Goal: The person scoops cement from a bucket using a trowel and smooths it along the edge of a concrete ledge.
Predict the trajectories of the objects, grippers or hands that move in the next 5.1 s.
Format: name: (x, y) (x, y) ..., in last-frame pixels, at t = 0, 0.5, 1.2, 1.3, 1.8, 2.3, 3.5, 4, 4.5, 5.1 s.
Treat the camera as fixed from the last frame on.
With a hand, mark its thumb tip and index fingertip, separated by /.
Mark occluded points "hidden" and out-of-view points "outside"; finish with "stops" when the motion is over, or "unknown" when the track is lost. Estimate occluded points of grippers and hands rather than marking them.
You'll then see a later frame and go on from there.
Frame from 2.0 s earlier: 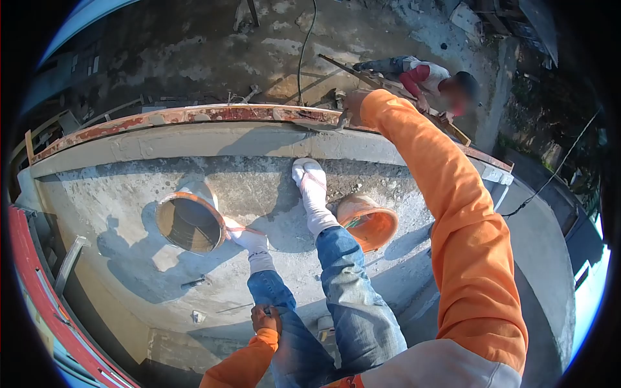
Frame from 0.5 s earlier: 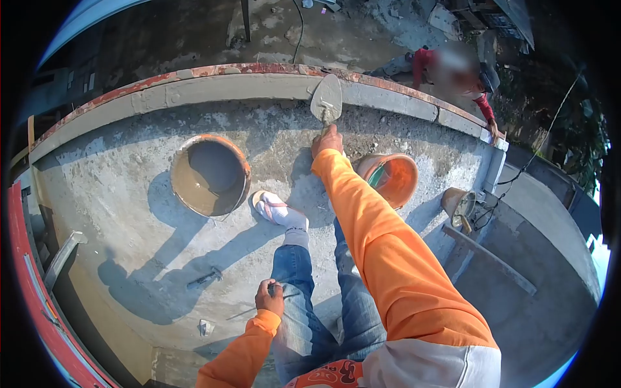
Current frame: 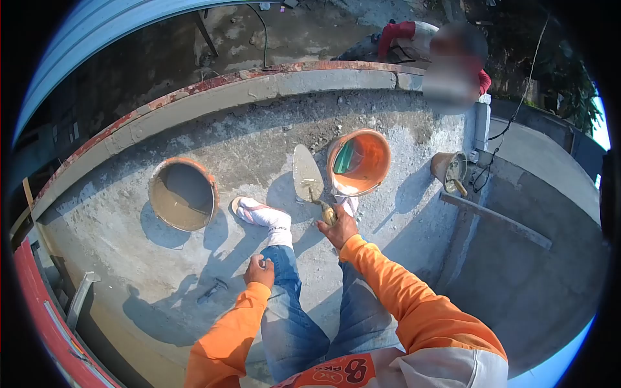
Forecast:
steel trowel with wooden handle: (310, 184) (416, 204) (429, 203) (422, 201) (368, 200) (355, 204) (413, 222) (453, 220) (489, 263) (477, 311)
orange bucket with green float inside: (359, 163) (357, 162) (335, 219) (303, 239) (223, 278) stops
orange bucket of cement slurry: (183, 194) (183, 194) (183, 194) (183, 194) (183, 194) (183, 194) (273, 169) (294, 160) stops
left hand: (269, 260)/(261, 257) (345, 182)/(334, 186) (306, 255)/(314, 261) (280, 276)/(287, 281) (215, 297)/(221, 298) (183, 226)/(193, 227) (250, 194)/(256, 201) (310, 315)/(305, 313) (340, 378)/(335, 378) (363, 379)/(355, 379)
right hand: (319, 222)/(332, 207) (409, 227)/(409, 230) (429, 224)/(432, 223) (423, 222)/(427, 221) (377, 229)/(387, 224) (364, 241)/(377, 232) (412, 251)/(419, 247) (454, 247)/(454, 244) (494, 276)/(489, 281) (484, 316)/(479, 322)

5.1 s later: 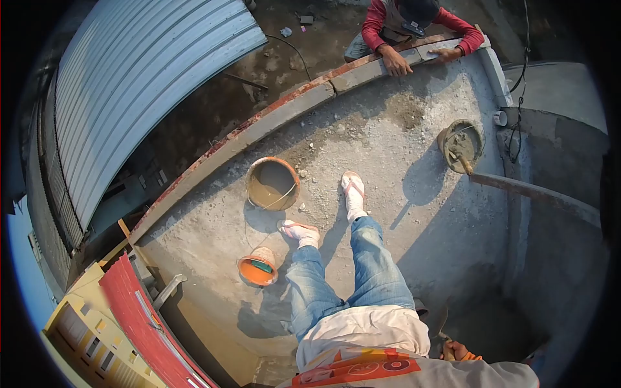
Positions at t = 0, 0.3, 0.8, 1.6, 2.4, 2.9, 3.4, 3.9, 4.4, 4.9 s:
steel trowel with wooden handle: (442, 328) (448, 319) (455, 305) (262, 187) (260, 164) (265, 162) (328, 177) (442, 171) (455, 159) (456, 148)
left hand: (274, 341)/(275, 341) (280, 335)/(281, 335) (332, 351)/(333, 350) (243, 269)/(251, 268) (239, 184)/(242, 187) (243, 196)/(245, 197) (266, 250)/(264, 243) (318, 270)/(311, 262) (331, 269)/(324, 262) (331, 270)/(323, 264)
right hand: (450, 338)/(442, 343) (435, 341)/(427, 344) (456, 318)/(455, 322) (279, 188)/(281, 175) (270, 163)/(273, 160) (280, 162)/(287, 159) (336, 201)/(341, 205) (434, 191)/(433, 198) (452, 171)/(449, 180) (453, 149)/(451, 153)

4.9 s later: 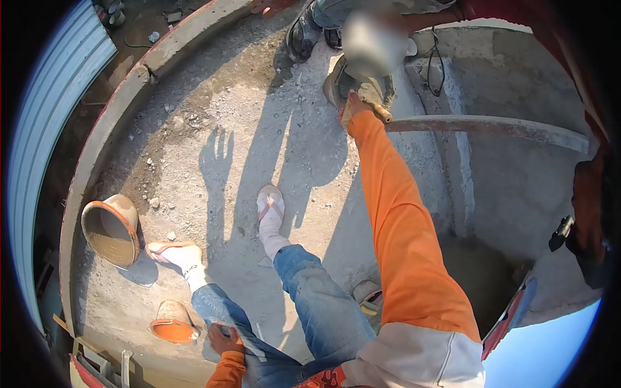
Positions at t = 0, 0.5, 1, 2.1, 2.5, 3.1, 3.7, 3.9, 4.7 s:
steel trowel with wooden handle: (355, 89) (356, 87) (368, 87) (131, 114) (148, 112) (137, 109) (141, 117) stops
left hand: (232, 328)/(219, 323) (228, 330)/(217, 325) (226, 330)/(214, 325) (174, 338)/(166, 325) (175, 340)/(166, 331) unknown
right hand: (350, 91)/(348, 99) (350, 88)/(336, 98) (356, 101)/(346, 111) (120, 145)/(132, 145) (140, 142)/(148, 146) (129, 145)/(141, 143) (133, 149)/(147, 149) (128, 144)/(141, 145) (137, 148)/(145, 148)

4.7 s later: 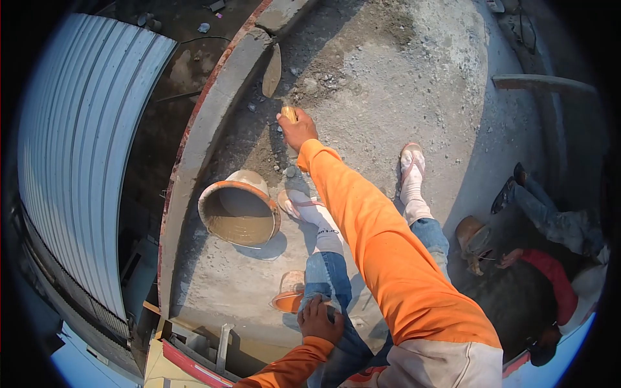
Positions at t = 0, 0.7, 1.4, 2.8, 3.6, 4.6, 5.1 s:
steel trowel with wooden handle: (274, 80) (249, 83) (280, 81) (391, 220) (477, 266) (484, 249) (498, 253)
left hand: (338, 315)/(326, 305) (337, 315)/(327, 301) (334, 315)/(324, 302) (331, 318)/(323, 306) (376, 308)/(368, 302) (382, 307)/(375, 302) (388, 312)/(374, 306)
right hand: (280, 113)/(287, 112) (241, 120)/(255, 117) (275, 124)/(292, 116) (402, 258)/(411, 244) (471, 285)/(470, 285) (475, 265)/(472, 267) (496, 276)/(487, 272)

